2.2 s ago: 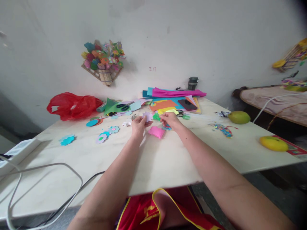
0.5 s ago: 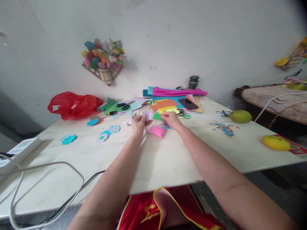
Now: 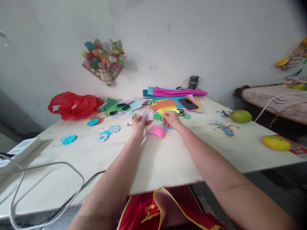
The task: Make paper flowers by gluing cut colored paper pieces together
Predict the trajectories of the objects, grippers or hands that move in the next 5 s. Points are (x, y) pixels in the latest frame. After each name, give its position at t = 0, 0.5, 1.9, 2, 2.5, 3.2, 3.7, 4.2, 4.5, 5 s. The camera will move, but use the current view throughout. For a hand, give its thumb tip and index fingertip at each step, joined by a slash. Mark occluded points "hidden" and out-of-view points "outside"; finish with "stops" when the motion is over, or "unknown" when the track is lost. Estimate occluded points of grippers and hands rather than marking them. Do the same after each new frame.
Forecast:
lilac paper flower: (149, 115) (148, 115) (148, 115) (148, 115) (140, 112) (134, 116) (136, 118) stops
left hand: (148, 113)/(147, 118) (148, 113)/(146, 118) (148, 114)/(146, 118) (148, 114)/(146, 118) (140, 110)/(140, 115) (135, 120)/(133, 120) stops

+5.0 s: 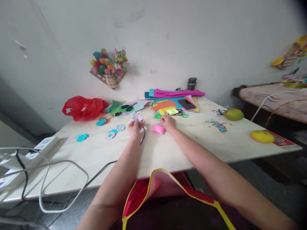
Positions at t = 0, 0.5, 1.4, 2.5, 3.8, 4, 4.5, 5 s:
right hand: (160, 119)/(161, 120) (161, 119)/(160, 121) (161, 119)/(159, 118) (159, 118)/(161, 120) (157, 120)/(160, 122) (157, 120)/(160, 122) (159, 119)/(159, 120) (153, 123)/(150, 123)

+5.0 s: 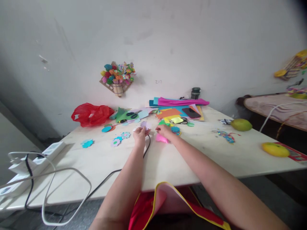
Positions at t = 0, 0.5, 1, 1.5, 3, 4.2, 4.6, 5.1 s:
lilac paper flower: (144, 125) (145, 125) (139, 123) (136, 121) (142, 127) stops
white hot glue gun: (147, 132) (147, 132) (144, 132) (146, 124) (154, 124) stops
left hand: (146, 125)/(145, 128) (146, 126)/(145, 129) (138, 125)/(138, 127) (135, 123)/(135, 125) (144, 129)/(142, 129) stops
right hand: (158, 131)/(155, 130) (157, 130)/(156, 132) (144, 133)/(145, 129) (148, 128)/(147, 122) (150, 128)/(152, 130) (151, 129)/(155, 133) stops

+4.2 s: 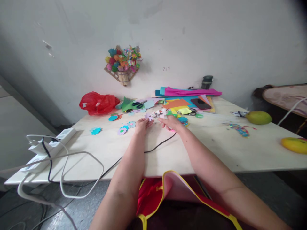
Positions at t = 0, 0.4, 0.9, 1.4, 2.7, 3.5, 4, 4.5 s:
lilac paper flower: (149, 116) (149, 116) (149, 116) (149, 117) (139, 113) (144, 111) (148, 113) (149, 113)
white hot glue gun: (161, 114) (161, 114) (161, 114) (161, 114) (159, 114) (148, 122) (151, 125) (151, 125)
left hand: (150, 118)/(148, 120) (150, 118)/(148, 120) (150, 118)/(148, 120) (150, 118)/(149, 119) (140, 115)/(139, 117) (144, 111)/(141, 115) (148, 113)/(146, 115) (149, 113)/(147, 116)
right hand: (157, 119)/(161, 123) (157, 119)/(162, 123) (157, 119)/(163, 123) (156, 119)/(162, 123) (157, 120)/(159, 121) (150, 121)/(150, 122) (160, 121)/(161, 122) (158, 117)/(159, 116)

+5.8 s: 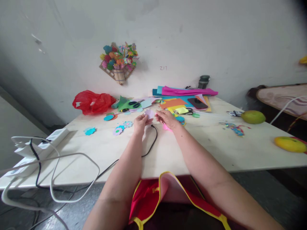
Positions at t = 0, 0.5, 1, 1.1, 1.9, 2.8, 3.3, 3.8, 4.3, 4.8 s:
lilac paper flower: (150, 114) (151, 114) (152, 114) (152, 114) (153, 115) (154, 117) stops
left hand: (150, 114)/(148, 116) (151, 115)/(149, 117) (151, 114)/(149, 117) (151, 114)/(149, 117) (152, 115)/(151, 117) (154, 116)/(153, 119) stops

